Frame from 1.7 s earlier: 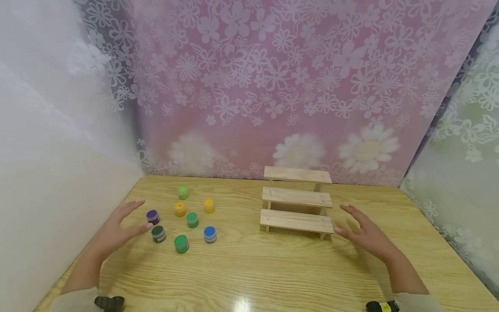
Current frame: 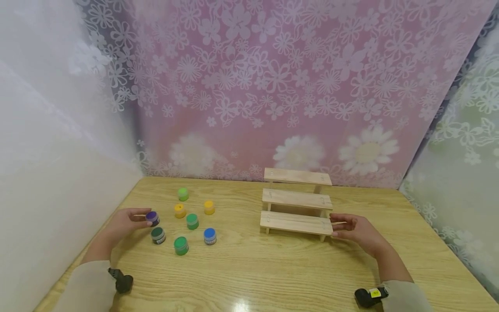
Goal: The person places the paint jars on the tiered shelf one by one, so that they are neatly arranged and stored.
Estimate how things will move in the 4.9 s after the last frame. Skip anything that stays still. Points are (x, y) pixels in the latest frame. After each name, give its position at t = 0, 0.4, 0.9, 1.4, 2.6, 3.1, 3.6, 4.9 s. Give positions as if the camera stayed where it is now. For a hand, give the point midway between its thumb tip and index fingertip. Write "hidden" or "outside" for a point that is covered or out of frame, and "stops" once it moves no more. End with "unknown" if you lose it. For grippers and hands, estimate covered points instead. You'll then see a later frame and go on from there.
purple paint jar: (152, 218) (152, 218) (149, 218) (151, 214) (173, 205) (186, 205) (198, 205) (230, 206)
left hand: (159, 217) (159, 216) (157, 215) (158, 210) (181, 202) (193, 202) (206, 202) (237, 204)

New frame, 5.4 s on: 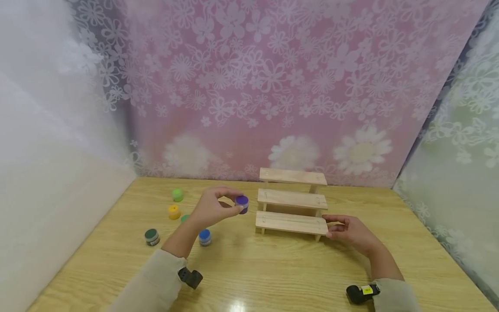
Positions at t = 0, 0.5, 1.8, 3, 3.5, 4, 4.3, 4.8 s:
purple paint jar: (242, 205) (257, 202) (287, 187) (312, 176) stops
left hand: (249, 201) (264, 199) (294, 185) (318, 174) (321, 170) (322, 172) (321, 172) (318, 172)

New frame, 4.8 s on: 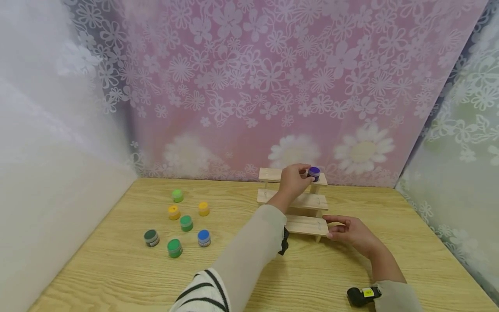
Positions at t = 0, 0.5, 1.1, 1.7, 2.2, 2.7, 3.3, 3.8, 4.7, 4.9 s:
left hand: (318, 172) (315, 172) (307, 173) (303, 174) (298, 183) (286, 186) (270, 194) (257, 200) (221, 202) (215, 204)

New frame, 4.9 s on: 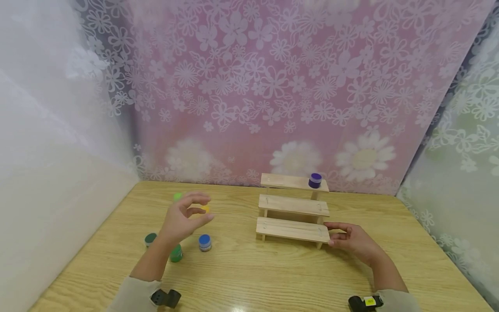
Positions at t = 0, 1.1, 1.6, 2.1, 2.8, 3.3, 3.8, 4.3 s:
dark green paint jar: (150, 240) (150, 240) (150, 240) (150, 240) (153, 241) (154, 239) (157, 231) (167, 226)
left hand: (217, 208) (182, 217) (171, 222) (165, 230) (159, 239) (160, 236) (164, 228) (174, 222)

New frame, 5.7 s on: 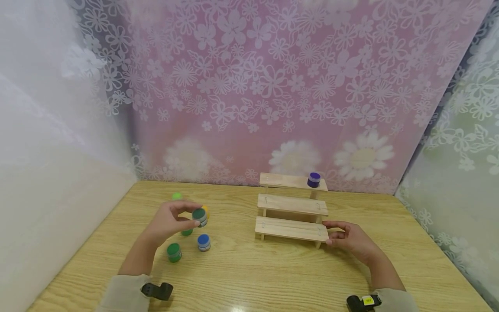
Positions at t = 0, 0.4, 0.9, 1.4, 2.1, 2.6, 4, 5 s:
dark green paint jar: (200, 218) (206, 216) (214, 211) (221, 209) (234, 203) (243, 200) (276, 187) (292, 177)
left hand: (206, 214) (213, 212) (221, 208) (229, 205) (242, 200) (252, 197) (284, 184) (299, 177)

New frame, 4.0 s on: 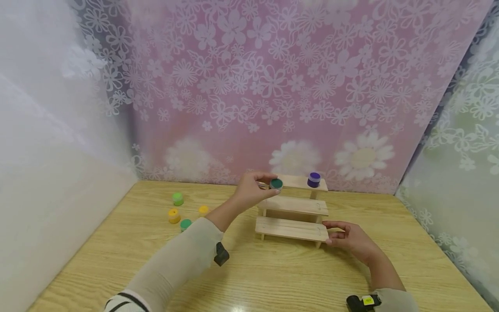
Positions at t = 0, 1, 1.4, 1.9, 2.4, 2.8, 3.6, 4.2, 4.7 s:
dark green paint jar: (276, 186) (292, 177) stops
left hand: (284, 184) (300, 177) (298, 175) (296, 175) (294, 174) (294, 175) (285, 180) (274, 185) (262, 191)

